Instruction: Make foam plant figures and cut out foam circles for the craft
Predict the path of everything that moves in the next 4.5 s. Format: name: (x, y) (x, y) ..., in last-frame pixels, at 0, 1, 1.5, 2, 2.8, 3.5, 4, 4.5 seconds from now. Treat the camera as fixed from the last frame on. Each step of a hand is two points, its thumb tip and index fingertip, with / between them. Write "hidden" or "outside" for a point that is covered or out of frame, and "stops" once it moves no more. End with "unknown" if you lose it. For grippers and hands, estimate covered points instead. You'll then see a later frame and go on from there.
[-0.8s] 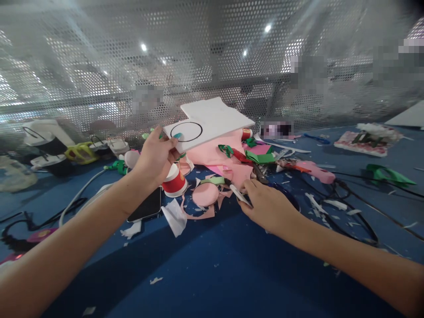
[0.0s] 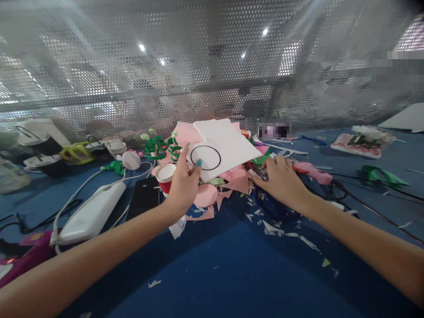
white foam sheet with a drawn circle: (221, 148) (218, 156) (213, 152) stops
red and black utility knife: hidden hidden hidden hidden hidden hidden (243, 156) (263, 161)
left hand: (202, 165)/(191, 146) (216, 184)/(193, 159) (213, 181)/(188, 159) stops
right hand: (253, 173)/(263, 168) (242, 174)/(238, 158) unknown

